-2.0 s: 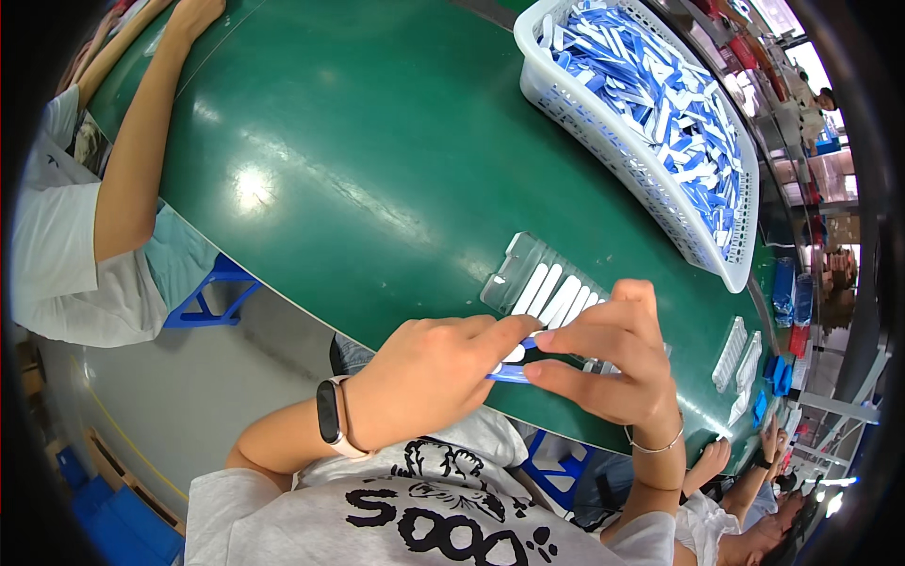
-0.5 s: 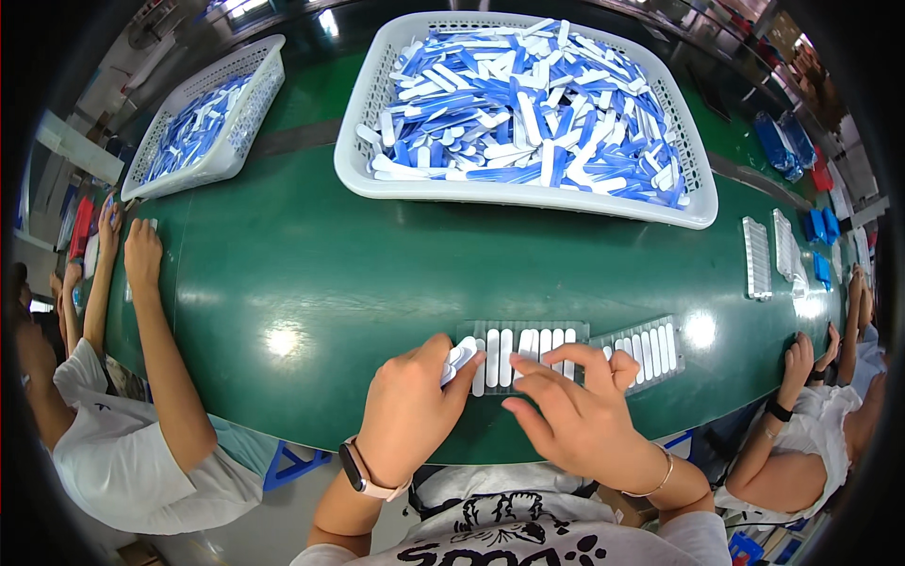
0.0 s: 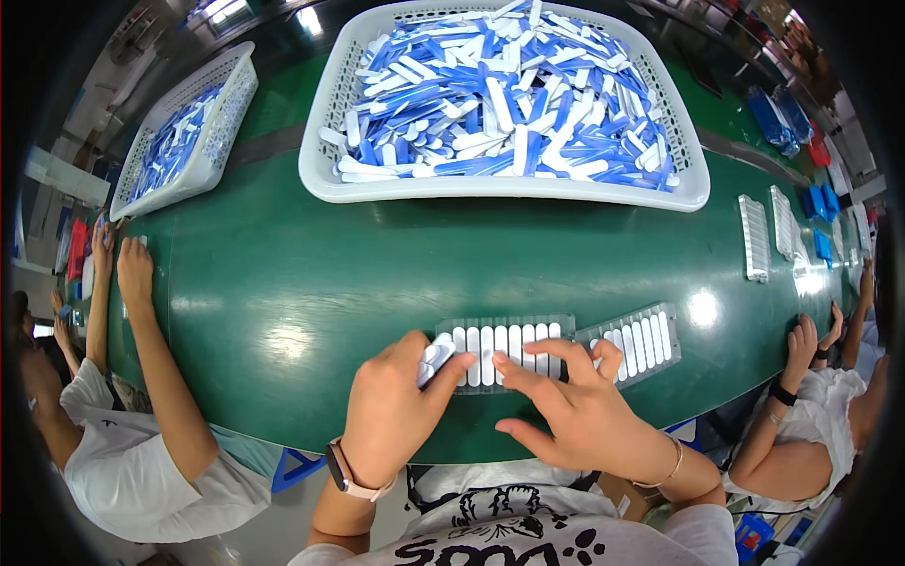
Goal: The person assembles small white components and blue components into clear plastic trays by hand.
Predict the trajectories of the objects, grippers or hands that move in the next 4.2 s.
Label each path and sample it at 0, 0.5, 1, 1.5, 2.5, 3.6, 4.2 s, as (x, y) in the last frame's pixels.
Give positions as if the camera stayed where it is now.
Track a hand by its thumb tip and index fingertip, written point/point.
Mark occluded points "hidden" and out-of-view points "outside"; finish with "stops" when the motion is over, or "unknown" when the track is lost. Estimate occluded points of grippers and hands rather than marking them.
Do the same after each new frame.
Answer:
bunch of blue and white strips: (436, 358) (438, 377) (516, 342) (500, 339) (442, 390) (325, 385) (455, 442)
clear slotted plastic tray: (754, 238) (754, 238) (746, 235) (776, 208) (706, 315) (441, 356) (431, 350)
clear slotted plastic tray: (754, 236) (754, 236) (745, 233) (776, 207) (698, 302) (495, 302) (508, 349)
left hand: (462, 359)/(423, 372) (473, 383)/(449, 378) (536, 356)/(506, 355) (530, 343)/(507, 338) (473, 380)/(471, 385) (347, 364)/(355, 359) (442, 446)/(451, 426)
right hand: (512, 426)/(513, 374) (633, 383)/(647, 313) (732, 233)/(758, 216) (767, 189)/(787, 179) (650, 366)/(742, 235) (461, 338)/(515, 227) (526, 308)/(522, 277)

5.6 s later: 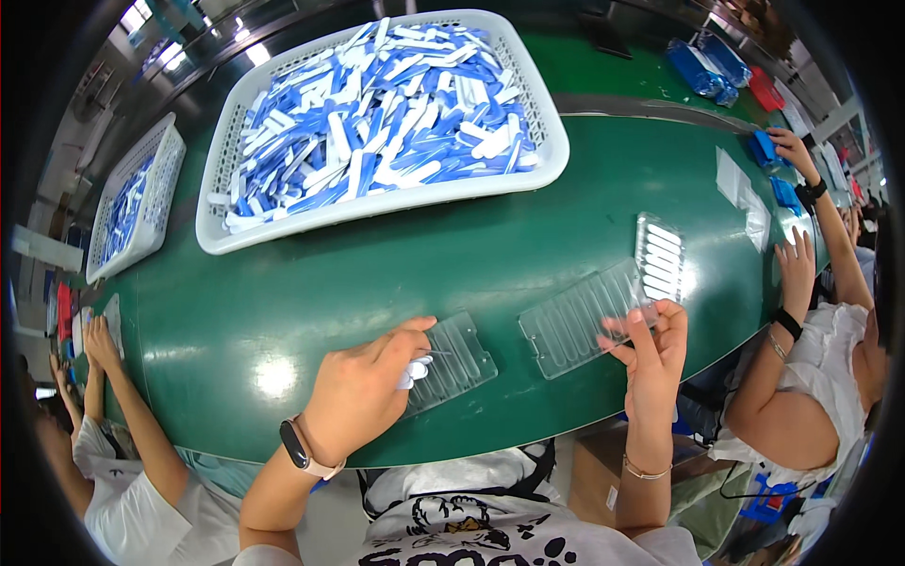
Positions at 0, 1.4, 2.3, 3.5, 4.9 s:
bunch of blue and white strips: (414, 371) (430, 438) (477, 410) (447, 416) (457, 431)
clear slotted plastic tray: (445, 362) (381, 402) stops
clear slotted plastic tray: (587, 318) (506, 382) stops
single white and blue strip: hidden (520, 446) (555, 377) (538, 372) (538, 372)
single white and blue strip: hidden hidden (474, 387) (496, 423) (538, 381)
left hand: (394, 368)/(413, 347) (483, 444)/(481, 415) (494, 420)/(515, 430) (487, 420)/(487, 425) (494, 441)/(484, 444)
right hand: (634, 311)/(649, 300) (528, 458)/(530, 456) (566, 371)/(569, 333) (513, 445)/(505, 447) (623, 316)/(630, 299)

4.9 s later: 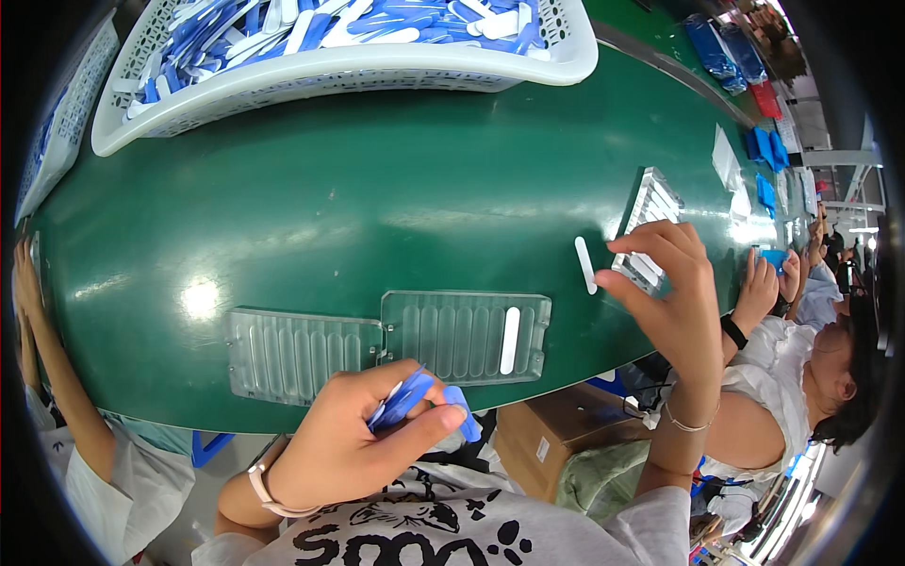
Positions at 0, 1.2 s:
single white and blue strip: (585, 265) (528, 334)
right hand: (614, 274)/(626, 257) (535, 333)/(549, 298)

